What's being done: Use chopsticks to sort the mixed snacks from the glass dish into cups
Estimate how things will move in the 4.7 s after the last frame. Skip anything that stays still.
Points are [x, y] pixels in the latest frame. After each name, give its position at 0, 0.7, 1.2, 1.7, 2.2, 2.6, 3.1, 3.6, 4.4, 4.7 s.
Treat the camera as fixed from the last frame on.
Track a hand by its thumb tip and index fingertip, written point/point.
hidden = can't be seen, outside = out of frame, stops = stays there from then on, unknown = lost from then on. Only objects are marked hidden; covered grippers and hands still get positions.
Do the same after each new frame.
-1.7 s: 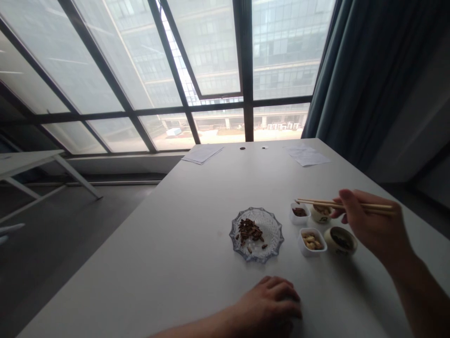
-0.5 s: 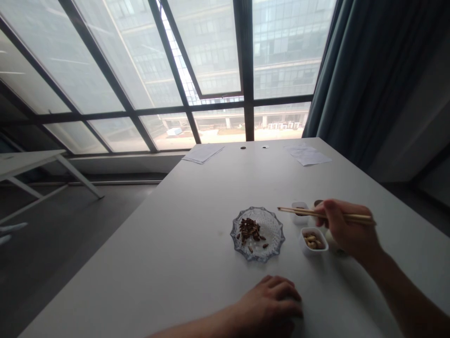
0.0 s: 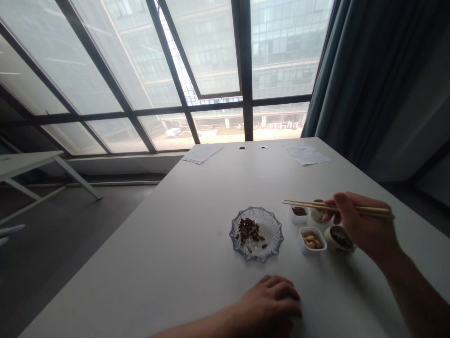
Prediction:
pair of wooden chopsticks: [337, 207] [287, 226] [302, 219] [342, 204] [292, 232] [291, 232] [346, 203] [300, 231] [328, 216] [354, 203]
small brown snack piece: hidden [257, 226] [264, 215] hidden hidden hidden hidden hidden hidden hidden
small brown snack piece: [264, 246] [264, 246] [264, 246] [264, 246] [264, 246] [264, 246] [264, 246] [264, 246] [277, 218] [300, 203]
right hand: [330, 196]/[324, 210] [282, 223]/[284, 231] [298, 209]/[294, 218] [332, 192]/[330, 199] [287, 223]/[289, 237] [288, 220]/[291, 240] [342, 188]/[337, 200] [297, 219]/[298, 234] [322, 199]/[317, 213] [347, 188]/[342, 198]

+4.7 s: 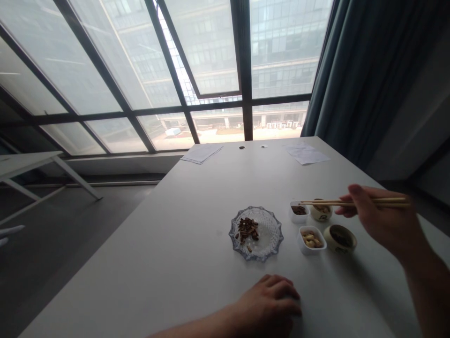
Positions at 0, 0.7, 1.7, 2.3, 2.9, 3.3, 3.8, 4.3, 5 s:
pair of wooden chopsticks: [354, 202] [282, 243] [350, 206] [318, 218] [287, 236] [329, 214] [350, 203] [304, 224] [292, 229]
small brown snack piece: [250, 249] [250, 249] [292, 197] hidden hidden hidden hidden hidden hidden
small brown snack piece: hidden hidden hidden hidden [256, 239] [275, 207] hidden hidden hidden
right hand: [347, 187]/[342, 197] [278, 234]/[279, 249] [347, 188]/[337, 203] [313, 207]/[307, 218] [282, 227]/[282, 242] [325, 200]/[317, 211] [339, 193]/[337, 202] [296, 221]/[300, 234] [292, 219]/[292, 237]

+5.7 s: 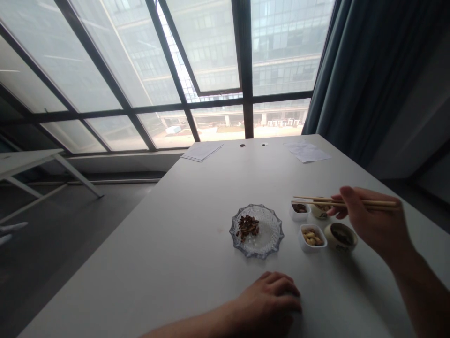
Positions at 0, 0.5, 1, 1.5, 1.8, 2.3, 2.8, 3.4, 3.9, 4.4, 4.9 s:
pair of wooden chopsticks: [346, 202] [291, 228] [296, 223] [354, 198] [352, 199] [297, 223] [283, 231] [323, 210] [348, 202] [289, 231] [287, 232]
small brown snack piece: hidden hidden [261, 225] [299, 193] hidden hidden hidden hidden hidden hidden hidden
small brown snack piece: hidden hidden hidden hidden hidden hidden [253, 229] [275, 201] hidden hidden hidden
right hand: [337, 190]/[332, 202] [286, 224]/[289, 237] [293, 212]/[290, 222] [350, 182]/[342, 193] [346, 184]/[339, 194] [295, 218]/[292, 228] [280, 226]/[279, 239] [317, 201]/[310, 208] [337, 190]/[334, 202] [284, 227]/[290, 244] [282, 228]/[287, 243]

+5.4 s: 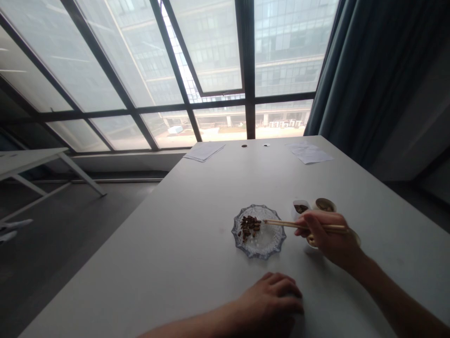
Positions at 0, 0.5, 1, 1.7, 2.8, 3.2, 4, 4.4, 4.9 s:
pair of wooden chopsticks: [304, 225] [358, 204] [293, 224] [330, 208] [289, 228] [304, 218] [322, 215] [286, 233] [287, 231]
small brown snack piece: hidden hidden hidden hidden [258, 228] [265, 214] hidden hidden hidden
right hand: [304, 215]/[298, 227] [346, 192]/[342, 204] [292, 218]/[290, 230] [326, 196]/[319, 205] [285, 219]/[283, 229] [304, 204]/[299, 215] [314, 208]/[311, 217] [283, 230]/[285, 244] [287, 221]/[285, 237]

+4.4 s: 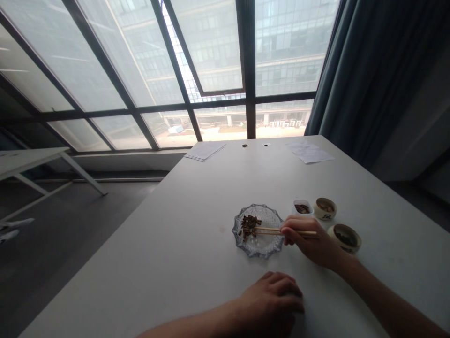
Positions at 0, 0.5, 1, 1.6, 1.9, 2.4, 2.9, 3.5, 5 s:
pair of wooden chopsticks: [286, 232] [287, 230] [347, 207] [306, 220] [281, 234] [296, 225] [354, 201] [284, 231] [313, 213]
small brown snack piece: hidden [253, 230] [293, 199] hidden hidden hidden hidden hidden hidden
right hand: [284, 230]/[286, 243] [287, 220]/[286, 237] [340, 191]/[335, 208] [303, 213]/[298, 224] [278, 232]/[278, 244] [296, 215]/[290, 224] [345, 186]/[342, 196] [282, 227]/[283, 240] [308, 208]/[303, 216]

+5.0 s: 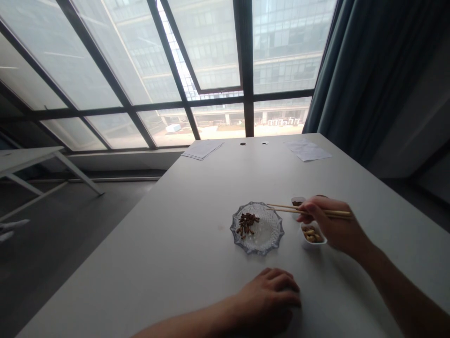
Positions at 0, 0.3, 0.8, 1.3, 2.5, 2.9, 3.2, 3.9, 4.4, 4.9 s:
pair of wooden chopsticks: [309, 210] [284, 221] [283, 222] [343, 199] [287, 220] [288, 220] [287, 222] [288, 221] [283, 224] [310, 213]
small brown snack piece: hidden hidden [254, 217] [290, 190] hidden hidden hidden hidden hidden hidden
small brown snack piece: hidden hidden hidden hidden hidden hidden hidden hidden [254, 219] [268, 203]
right hand: [305, 205]/[300, 213] [281, 219]/[282, 231] [281, 218]/[278, 228] [334, 189]/[329, 193] [284, 212]/[282, 223] [288, 210]/[290, 228] [284, 215]/[282, 228] [287, 214]/[283, 228] [282, 217]/[282, 232] [305, 205]/[299, 217]

